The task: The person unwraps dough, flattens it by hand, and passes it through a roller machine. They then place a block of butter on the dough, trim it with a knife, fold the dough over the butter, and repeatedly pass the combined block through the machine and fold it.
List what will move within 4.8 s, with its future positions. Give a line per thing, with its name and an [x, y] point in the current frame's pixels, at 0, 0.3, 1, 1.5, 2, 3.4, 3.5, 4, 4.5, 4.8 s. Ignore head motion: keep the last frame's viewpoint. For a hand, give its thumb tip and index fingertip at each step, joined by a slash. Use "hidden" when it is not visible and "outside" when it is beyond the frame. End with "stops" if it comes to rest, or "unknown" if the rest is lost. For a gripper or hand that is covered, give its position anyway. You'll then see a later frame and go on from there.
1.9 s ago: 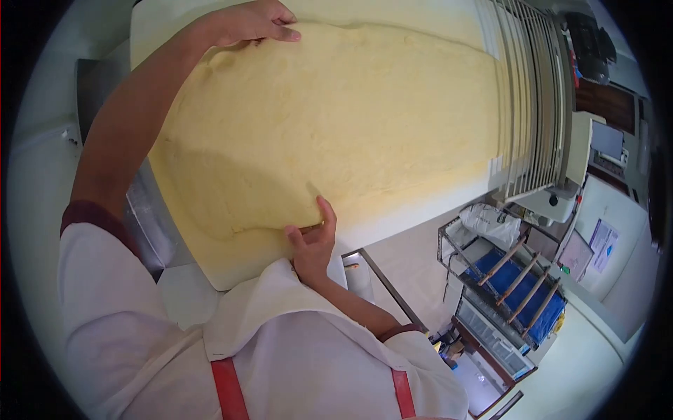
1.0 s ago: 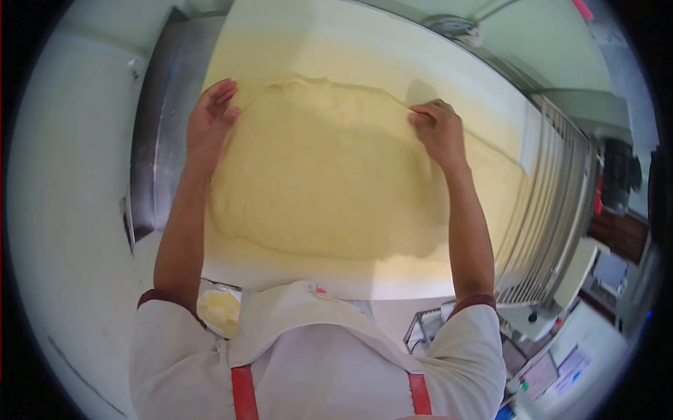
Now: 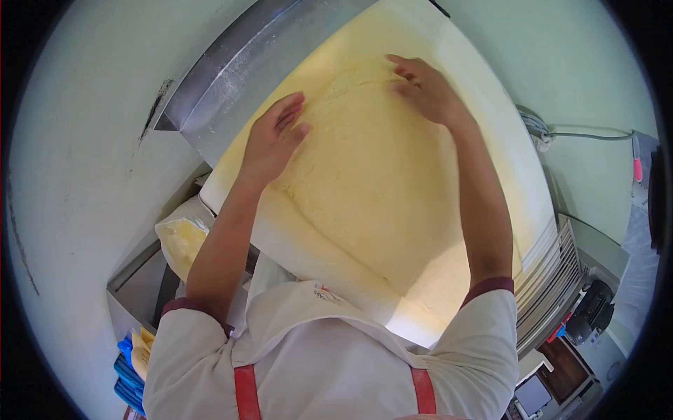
pale rolled dough sheet: [394, 189] [378, 192] [383, 219] [395, 229] [393, 223] [444, 261] [449, 263] [461, 272] [473, 285] [483, 291]
left hand: [301, 127]/[302, 95] [310, 117]/[316, 84] [287, 187]/[275, 176] [302, 178]/[298, 180] [286, 173]/[268, 164] [376, 286]/[394, 285] [380, 289]/[396, 286] [437, 292]/[453, 286] [500, 296]/[515, 291] [498, 311]/[510, 311]
right hand: [392, 86]/[392, 67] [394, 76]/[394, 63] [336, 104]/[332, 84] [335, 121]/[335, 84] [344, 124]/[347, 87] [385, 293]/[394, 290] [393, 302]/[404, 298] [426, 316]/[437, 311] [465, 330]/[475, 341] [490, 320]/[499, 323]

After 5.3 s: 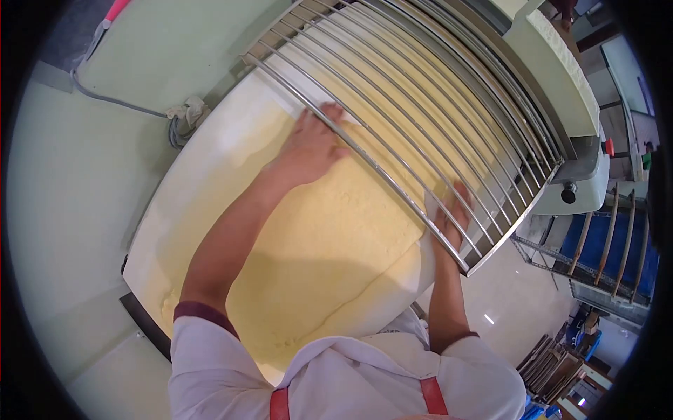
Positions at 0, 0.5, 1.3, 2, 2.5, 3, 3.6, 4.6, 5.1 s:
pale rolled dough sheet: [310, 229] [299, 242] [315, 236] [291, 276] [272, 298] [263, 296] [266, 269] [264, 259] [264, 259]
left hand: [342, 144]/[340, 118] [330, 130]/[320, 116] [365, 157]/[376, 135] [398, 205]/[406, 183] [307, 363]/[311, 355] [349, 344]/[357, 333] [350, 311]/[359, 295] [283, 366]/[280, 357] [279, 367]/[276, 356]
right hand: [438, 203]/[455, 185] [326, 160]/[365, 130] [396, 212]/[426, 185] [408, 257]/[428, 230] [381, 298]/[395, 269] [342, 227]/[332, 211] [299, 147]/[312, 131] [230, 246]/[210, 231] [191, 269]/[190, 256]

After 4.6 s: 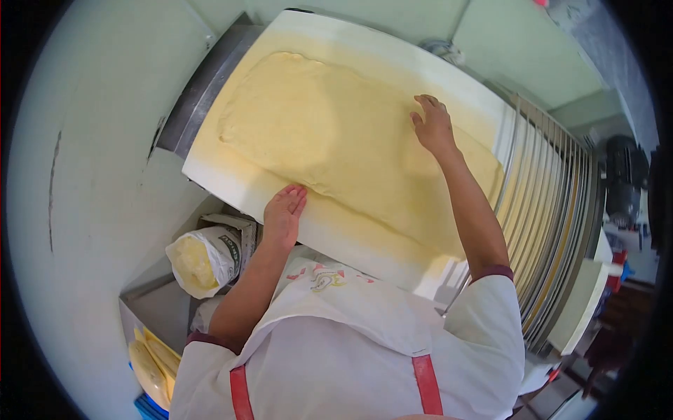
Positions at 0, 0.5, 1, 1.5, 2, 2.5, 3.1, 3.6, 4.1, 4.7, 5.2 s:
pale rolled dough sheet: [363, 147] [363, 147] [331, 141] [361, 142] stops
yellow butter slab: hidden [204, 402] [204, 402] [204, 402] [204, 402] outside outside [199, 384] [319, 258] [374, 135] [371, 135]
clear plastic butter wrapper: hidden hidden hidden [238, 414] [238, 414] [236, 413] [236, 416] [202, 370] [311, 246] [365, 143] [360, 152]
left hand: [292, 191]/[294, 186] [292, 187]/[294, 182] [218, 131]/[209, 128] [214, 147]/[201, 146] [200, 396]/[198, 398] outside outside [189, 404]/[178, 392] [219, 245]/[239, 224] [316, 109]/[318, 100] [323, 105]/[314, 108]
right hand: [412, 115]/[419, 96] [361, 80]/[368, 78] [307, 68]/[314, 58] [297, 59]/[300, 42] [173, 224]/[165, 215] [226, 391]/[224, 386] outside [227, 383]/[212, 348] [404, 260]/[415, 225] [436, 157]/[446, 145] [429, 159]/[453, 160]

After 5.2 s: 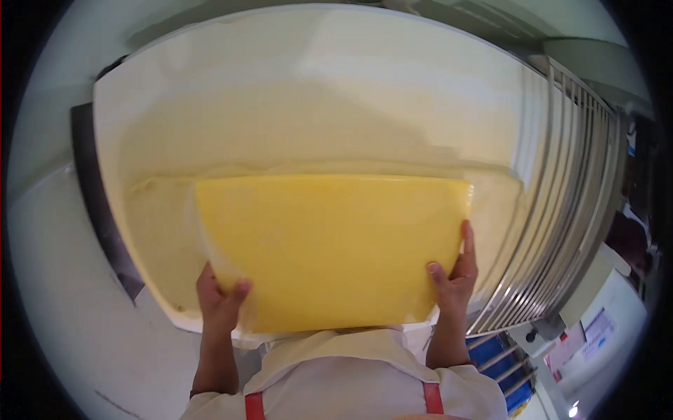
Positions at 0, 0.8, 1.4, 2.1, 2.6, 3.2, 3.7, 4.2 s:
yellow butter slab: [334, 252] [335, 248] [342, 233] [337, 226] stops
green-handled knife: hidden hidden hidden hidden hidden [468, 284] [500, 364] [504, 352]
clear plastic butter wrapper: [328, 252] [328, 251] [335, 236] [341, 227] [341, 227] [341, 227] [317, 222] [307, 230]
left hand: [247, 281]/[236, 255] [251, 278]/[245, 255] [255, 289]/[248, 262] [435, 276]/[448, 252] [450, 264]/[463, 237] [214, 247]/[186, 227] [185, 217]/[177, 210] [163, 232]/[171, 230]
right hand: [430, 263]/[463, 223] [429, 259]/[460, 225] [430, 247]/[462, 211] [445, 328]/[448, 325] [473, 244]/[482, 238] [461, 286]/[470, 286] [499, 364]/[502, 362] [500, 355]/[515, 345]

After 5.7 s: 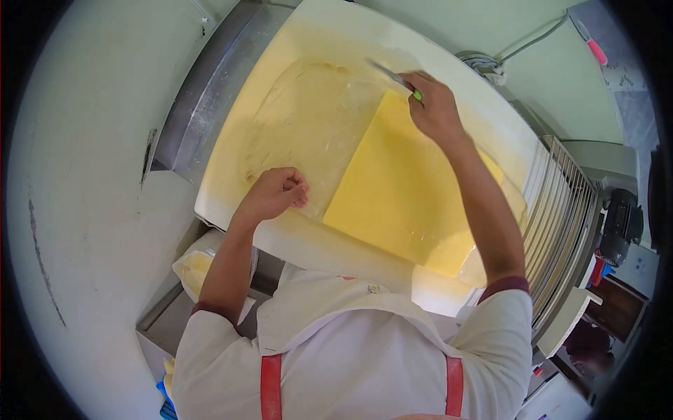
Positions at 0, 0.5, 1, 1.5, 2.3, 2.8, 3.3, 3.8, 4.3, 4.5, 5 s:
green-handled knife: [400, 81] [411, 152] [362, 148] [485, 222] [496, 206] [491, 220] [465, 283] [534, 207] [506, 152] stops
clear plastic butter wrapper: [391, 175] [395, 172] [396, 171] [403, 175] [403, 175] [403, 175] [403, 175] [403, 175] [394, 179] [405, 197] [380, 225]
left hand: [304, 184]/[301, 188] [346, 126]/[342, 141] [337, 121]/[335, 128] [277, 108]/[279, 107] [495, 208]/[504, 182] [495, 208]/[504, 182] [493, 208]/[503, 183] [326, 145]/[314, 135] [374, 163]/[373, 166] [376, 247]/[367, 247] [278, 272]/[279, 262]
right hand: [409, 94]/[400, 83] [412, 175]/[413, 157] [380, 167]/[364, 144] [498, 239]/[491, 224] [501, 220]/[507, 206] [496, 232]/[502, 217] [469, 297]/[476, 283] [538, 228]/[543, 212] [470, 225]/[495, 190] [465, 232]/[489, 207] [395, 326]/[399, 316]

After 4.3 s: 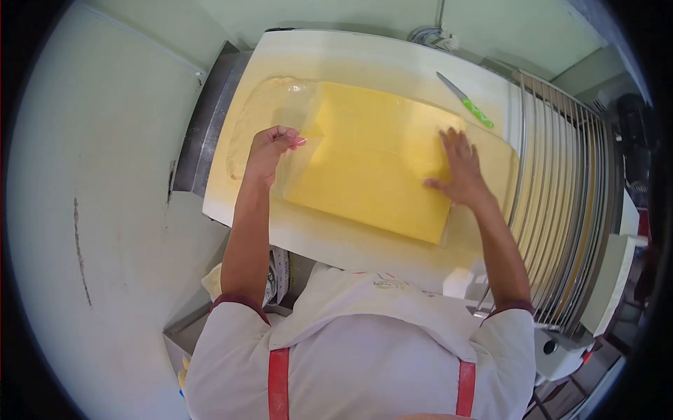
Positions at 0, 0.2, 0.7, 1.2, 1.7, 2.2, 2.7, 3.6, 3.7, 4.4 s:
yellow butter slab: [373, 161] [373, 161] [373, 161] [373, 161] [373, 161] [373, 161] [462, 162] [403, 167] [399, 167] [385, 171]
clear plastic butter wrapper: [355, 157] [354, 164] [357, 206] [360, 178] [373, 153] [363, 159] [461, 172] [430, 185] [419, 197] [379, 259]
left hand: [294, 131]/[297, 135] [274, 179]/[278, 187] [251, 244]/[252, 235] [298, 81]/[297, 82] [311, 25]/[314, 26] [288, 125]/[282, 133] outside/[324, 48] [495, 159]/[489, 170] [435, 127]/[440, 113] [341, 134]/[338, 106]
right hand: [431, 176]/[445, 132] [427, 185]/[443, 150] [370, 300]/[370, 286] [401, 169]/[415, 146] [453, 72]/[458, 74] [398, 133]/[410, 109] [400, 155]/[416, 142] [430, 217]/[433, 207] [433, 224]/[435, 213] [424, 230]/[418, 220]

